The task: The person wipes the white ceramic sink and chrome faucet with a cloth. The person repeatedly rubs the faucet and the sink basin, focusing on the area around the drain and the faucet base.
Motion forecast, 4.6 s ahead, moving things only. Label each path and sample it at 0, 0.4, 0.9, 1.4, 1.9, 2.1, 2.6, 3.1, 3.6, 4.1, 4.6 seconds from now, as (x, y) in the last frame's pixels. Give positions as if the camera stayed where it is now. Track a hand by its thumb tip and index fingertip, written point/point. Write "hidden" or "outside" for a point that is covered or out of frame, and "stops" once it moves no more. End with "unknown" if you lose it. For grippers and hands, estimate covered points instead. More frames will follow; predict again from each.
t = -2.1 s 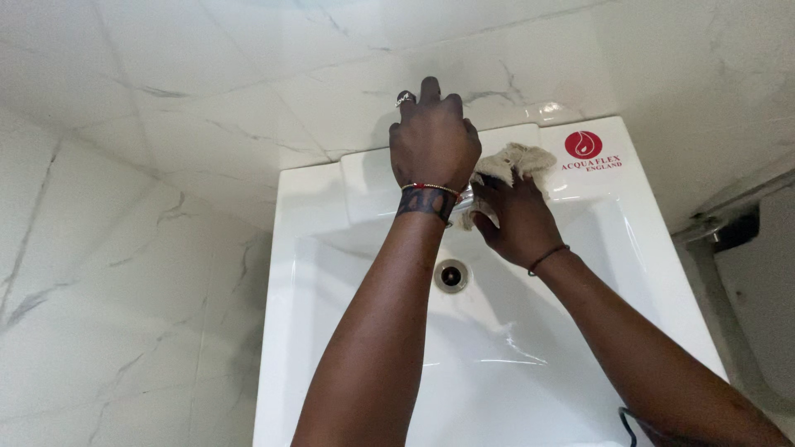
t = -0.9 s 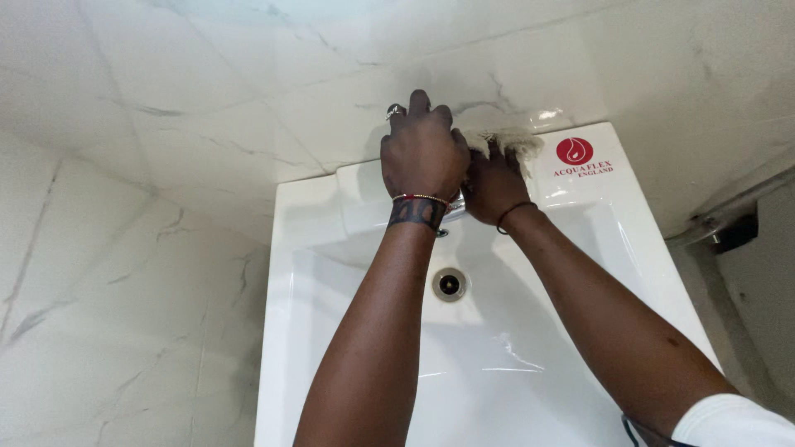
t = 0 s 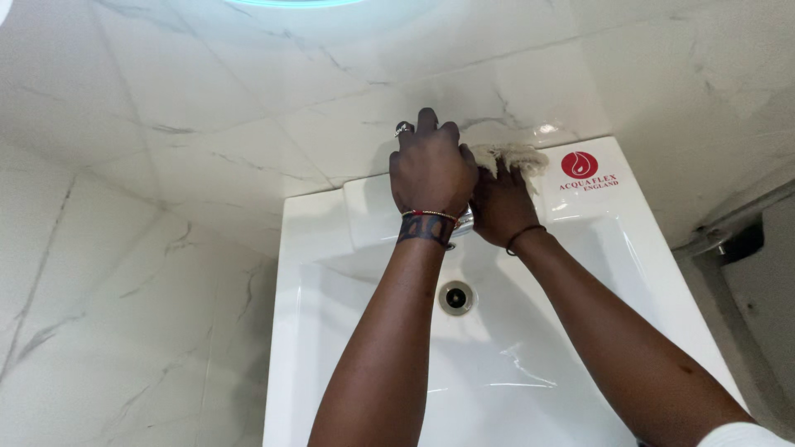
beige cleaning cloth: (509, 163) (508, 189) (512, 168) (507, 181) (513, 165) (511, 187) (519, 152) (518, 181) (506, 158) (506, 182) (510, 162)
right hand: (472, 206)/(472, 175) (475, 242)/(471, 204) (466, 218)/(468, 177) (473, 227)/(468, 195) (478, 209)/(474, 180) (485, 233)/(483, 202) (481, 191)/(480, 170) (475, 233)/(472, 198) (470, 197)/(468, 186) (471, 230)/(466, 199) (467, 215)/(467, 189)

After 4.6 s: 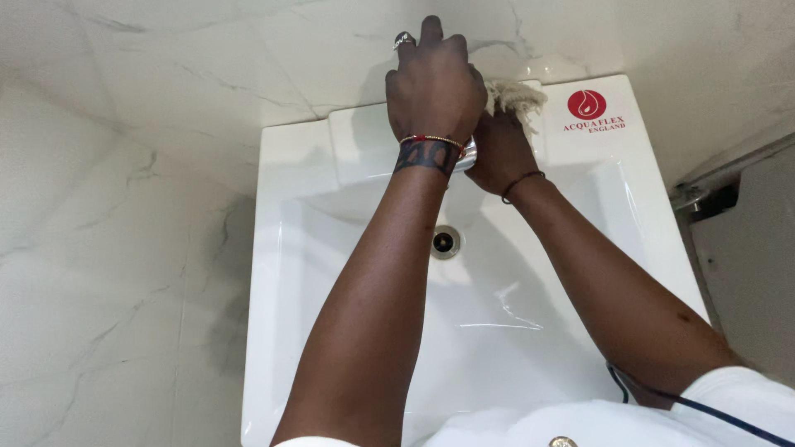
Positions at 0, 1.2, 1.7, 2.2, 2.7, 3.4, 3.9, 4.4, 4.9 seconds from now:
beige cleaning cloth: (513, 101) (502, 129) (509, 111) (503, 126) (507, 138) (509, 110) (506, 113) (506, 128) (514, 103)
left hand: (462, 68)/(454, 63) (459, 71)/(450, 66) (457, 73)/(450, 73) (454, 73)/(444, 68) (461, 70)/(451, 67) (468, 73)/(449, 58) (477, 75)/(457, 59) (567, 231)/(565, 228) (559, 373)/(559, 355)
right hand: (462, 158)/(465, 130) (467, 180)/(464, 143) (463, 160)/(455, 124) (458, 179)/(469, 134) (452, 191)/(470, 178) (456, 170)/(467, 129) (443, 175)/(452, 125) (444, 175)/(463, 118) (459, 154)/(468, 101)

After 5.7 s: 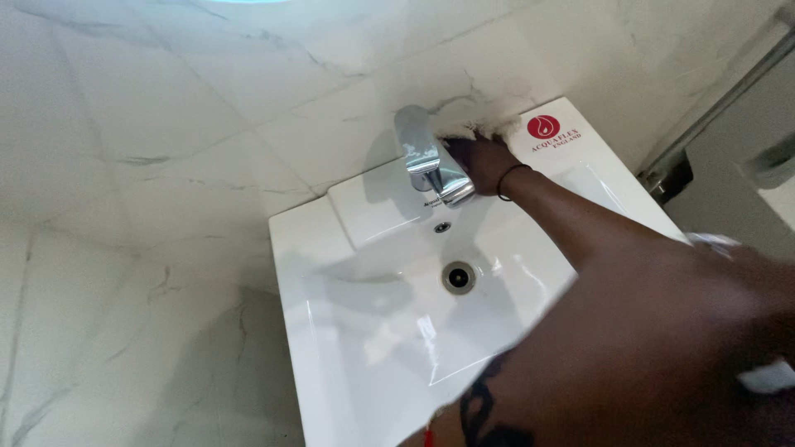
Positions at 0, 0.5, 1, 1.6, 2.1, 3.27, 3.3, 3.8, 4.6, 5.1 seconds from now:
beige cleaning cloth: (482, 129) (508, 145) (498, 120) (506, 115) (524, 133) (526, 137) (528, 134) (520, 113) (514, 108) (525, 131)
left hand: (714, 316)/(698, 283) (496, 166)/(490, 158) (497, 149)/(488, 148) (490, 150)/(486, 147) (516, 146)/(489, 134) (492, 137)/(491, 137) (492, 136)/(491, 136) (498, 143)/(495, 134) (493, 139)/(492, 135) (491, 141)/(489, 138)
right hand: (465, 172)/(446, 142) (476, 205)/(472, 177) (466, 175)/(464, 146) (478, 167)/(479, 138) (498, 190)/(501, 166) (470, 199)/(475, 169) (470, 193)/(474, 164) (475, 177)/(477, 150) (472, 170)/(471, 145) (471, 192)/(472, 160)

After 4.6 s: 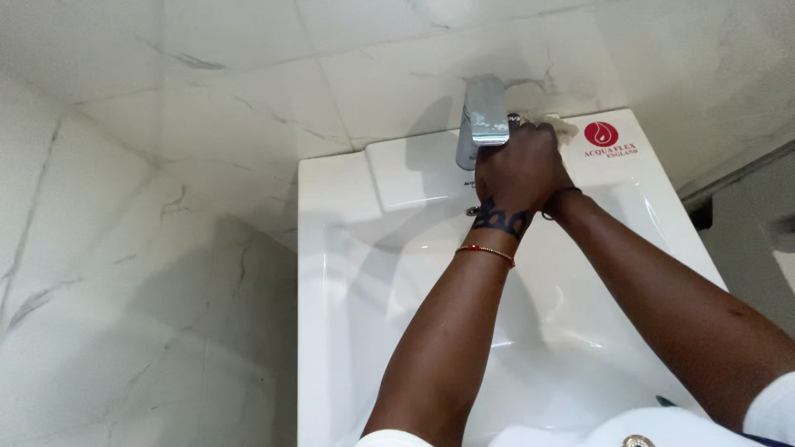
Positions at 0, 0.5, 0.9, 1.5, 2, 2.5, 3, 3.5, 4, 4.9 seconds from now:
beige cleaning cloth: (558, 129) (568, 153) (557, 130) (569, 153) (562, 129) (569, 155) (562, 132) (573, 156) (564, 135) (543, 135)
right hand: (501, 179)/(505, 155) (499, 201)/(507, 169) (498, 180)/(505, 150) (499, 202)/(508, 178) (501, 178)/(508, 152) (503, 201)/(512, 173) (512, 177)/(514, 158) (521, 191)/(526, 177) (514, 182)/(520, 158) (508, 184)/(512, 166)

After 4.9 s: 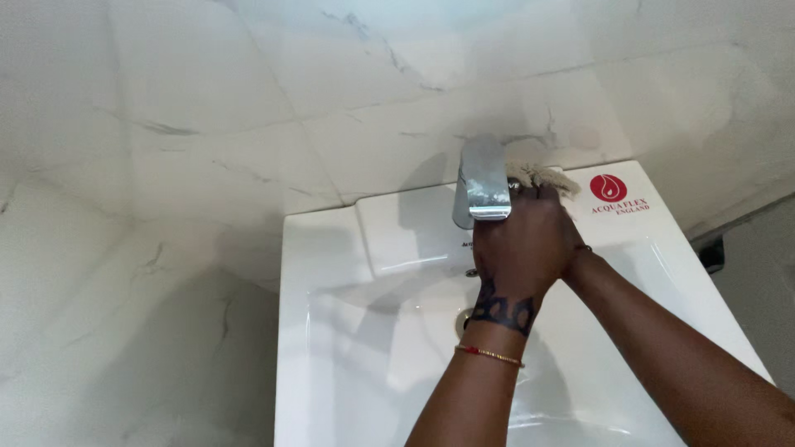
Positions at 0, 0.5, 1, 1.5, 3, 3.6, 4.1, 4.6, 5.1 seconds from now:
beige cleaning cloth: (542, 178) (539, 181) (542, 184) (563, 204) (562, 216) (549, 181) (563, 205) (566, 180) (578, 190)
right hand: (506, 229)/(510, 209) (493, 242)/(503, 224) (498, 246)/(503, 218) (505, 268)/(511, 236) (493, 271)/(502, 232) (498, 220)/(497, 199) (498, 255)/(510, 218) (516, 222)/(517, 207) (515, 247)/(519, 217)

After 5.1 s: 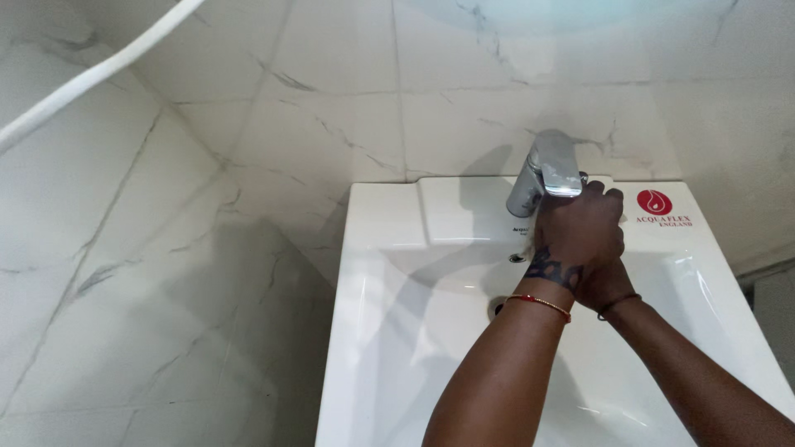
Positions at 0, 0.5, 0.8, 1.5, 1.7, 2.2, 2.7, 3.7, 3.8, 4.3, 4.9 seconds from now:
beige cleaning cloth: (622, 220) (621, 215) (623, 208) (604, 201) (604, 204) (609, 235) (589, 200) (577, 201) (584, 219) (508, 287) (433, 317)
left hand: (608, 232)/(605, 213) (606, 229)/(607, 214) (611, 225)/(608, 211) (604, 236)/(603, 221) (608, 238)/(603, 226) (599, 237)/(593, 225) (598, 231)/(594, 223) (593, 255)/(605, 217) (556, 287)/(556, 245) (497, 300)/(500, 293) (432, 307)/(437, 288)
right hand: (553, 263)/(560, 237) (543, 237)/(551, 211) (546, 240)/(553, 218) (552, 243)/(557, 226) (550, 243)/(553, 228) (534, 267)/(548, 235) (540, 244)/(547, 216) (544, 247)/(543, 212) (540, 261)/(541, 241) (515, 309)/(498, 290) (519, 198)/(513, 173)

